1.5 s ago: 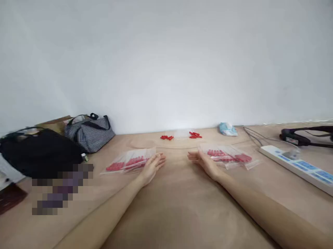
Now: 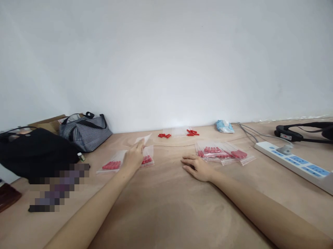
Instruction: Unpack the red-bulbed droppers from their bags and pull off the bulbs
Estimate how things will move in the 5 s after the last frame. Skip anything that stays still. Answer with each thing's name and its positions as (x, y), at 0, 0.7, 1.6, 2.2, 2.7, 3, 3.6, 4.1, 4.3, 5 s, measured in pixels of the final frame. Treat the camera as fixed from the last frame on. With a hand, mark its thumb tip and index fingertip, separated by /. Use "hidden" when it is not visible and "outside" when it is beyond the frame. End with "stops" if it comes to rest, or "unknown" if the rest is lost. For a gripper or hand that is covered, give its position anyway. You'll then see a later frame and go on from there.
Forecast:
clear zip bag: (139, 145) (175, 162) (177, 160) (177, 160) (178, 160) (178, 160) (178, 161) (175, 161) (173, 167) (173, 167)
left hand: (142, 146)/(144, 140) (174, 177)/(173, 158) (170, 169)/(174, 169) (172, 169)/(174, 170) (173, 171)/(176, 173) (174, 171)/(176, 173) (176, 174)/(177, 176) (177, 179)/(179, 171) (176, 179)/(176, 160) (169, 173)/(173, 164)
right hand: (185, 168)/(180, 162) (189, 162)/(183, 159) (182, 166)/(182, 170) (181, 168)/(182, 171) (179, 171)/(179, 171) (179, 168)/(178, 171) (182, 163)/(182, 166) (181, 170)/(178, 171) (183, 172)/(179, 178) (185, 167)/(188, 169)

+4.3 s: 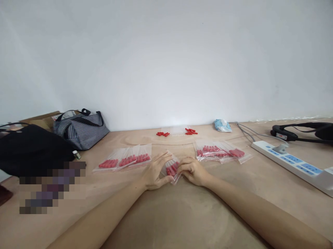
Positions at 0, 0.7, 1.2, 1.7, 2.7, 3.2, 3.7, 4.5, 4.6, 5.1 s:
bunch of red-bulbed droppers: hidden hidden hidden hidden (175, 162) (179, 161) (183, 159) (202, 147) (202, 143) (190, 153)
left hand: (174, 178)/(174, 158) (167, 171)/(171, 163) (168, 170)/(171, 162) (167, 169)/(169, 161) (167, 169)/(170, 162) (167, 169)/(170, 163) (167, 169)/(170, 162) (164, 166)/(165, 161) stops
right hand: (181, 170)/(177, 176) (183, 166)/(186, 167) (180, 171)/(179, 152) (179, 172)/(184, 163) (181, 167)/(183, 159) (179, 165)/(181, 164) (181, 164)/(183, 162) (200, 144)/(204, 145) (199, 145)/(202, 143) (189, 156)/(191, 154)

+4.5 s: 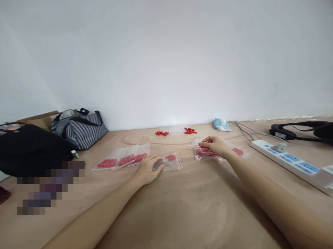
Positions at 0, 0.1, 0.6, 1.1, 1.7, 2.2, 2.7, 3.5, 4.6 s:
bunch of red-bulbed droppers: (201, 146) (201, 143) (189, 152) (187, 155) (186, 154) (183, 156) stops
right hand: (199, 144)/(203, 144) (198, 144)/(201, 143) (188, 155)/(190, 153) (187, 158)/(190, 149) (184, 159)/(187, 153) (190, 164)/(183, 155) (191, 162)/(183, 159) (188, 161)/(182, 159) (183, 155)/(181, 155)

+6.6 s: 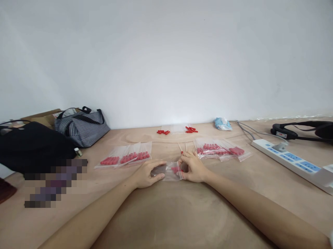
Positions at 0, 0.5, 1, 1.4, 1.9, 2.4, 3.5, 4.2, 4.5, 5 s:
clear zip bag: (168, 172) (168, 170) (168, 165) (168, 165) (168, 165) (169, 166) (124, 146) (114, 155) stops
clear zip bag: (144, 152) (144, 152) (144, 152) (144, 152) (144, 152) (144, 152) (144, 152) (143, 150) (150, 151) (160, 153)
bunch of red-bulbed droppers: (174, 169) (184, 160) (198, 146) (190, 152) (191, 152) stops
left hand: (164, 175)/(168, 164) (164, 178)/(169, 164) (163, 172)/(164, 161) (164, 172)/(164, 162) (164, 172)/(164, 162) (162, 166)/(163, 160) (116, 147)/(117, 138) (145, 159)/(146, 158) (153, 156)/(154, 158) (168, 159)/(168, 163)
right hand: (178, 174)/(180, 167) (184, 163)/(183, 163) (198, 143)/(195, 143) (187, 156)/(185, 151) (190, 161)/(189, 148) (189, 158)/(187, 152) (189, 155)/(188, 156) (190, 156)/(188, 157) (190, 155)/(188, 156) (174, 159)/(172, 160)

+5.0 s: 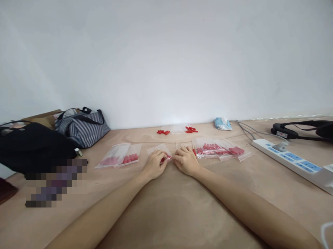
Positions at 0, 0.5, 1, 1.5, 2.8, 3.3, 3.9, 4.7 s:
clear zip bag: (159, 153) (160, 155) (161, 154) (160, 154) (159, 153) (159, 154) (162, 161) (167, 172)
left hand: (168, 159)/(167, 163) (167, 166)/(167, 164) (164, 163)/(165, 165) (164, 163)/(164, 165) (163, 159)/(164, 164) (164, 161)/(164, 165) (159, 157)/(163, 157) (162, 178)/(163, 169)
right hand: (174, 159)/(172, 160) (176, 157)/(176, 158) (174, 161)/(172, 162) (170, 157)/(170, 159) (169, 161)/(165, 163) (168, 161)/(164, 165) (171, 166)/(171, 168) (179, 174)/(172, 164)

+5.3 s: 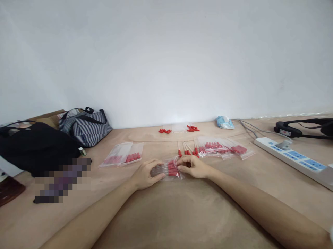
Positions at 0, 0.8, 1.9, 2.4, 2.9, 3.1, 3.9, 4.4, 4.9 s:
bunch of red-bulbed droppers: hidden (179, 165) (196, 147) (198, 149) stops
bunch of red-bulbed droppers: hidden hidden (169, 168) (169, 168) (169, 167) (169, 168) (175, 169) stops
right hand: (177, 169)/(175, 168) (176, 174)/(176, 169) (194, 148)/(194, 148) (193, 148)/(194, 148) (179, 167)/(178, 166) (174, 173)/(174, 167) (177, 177)/(176, 170) (179, 177)/(176, 171) (181, 177)/(176, 173)

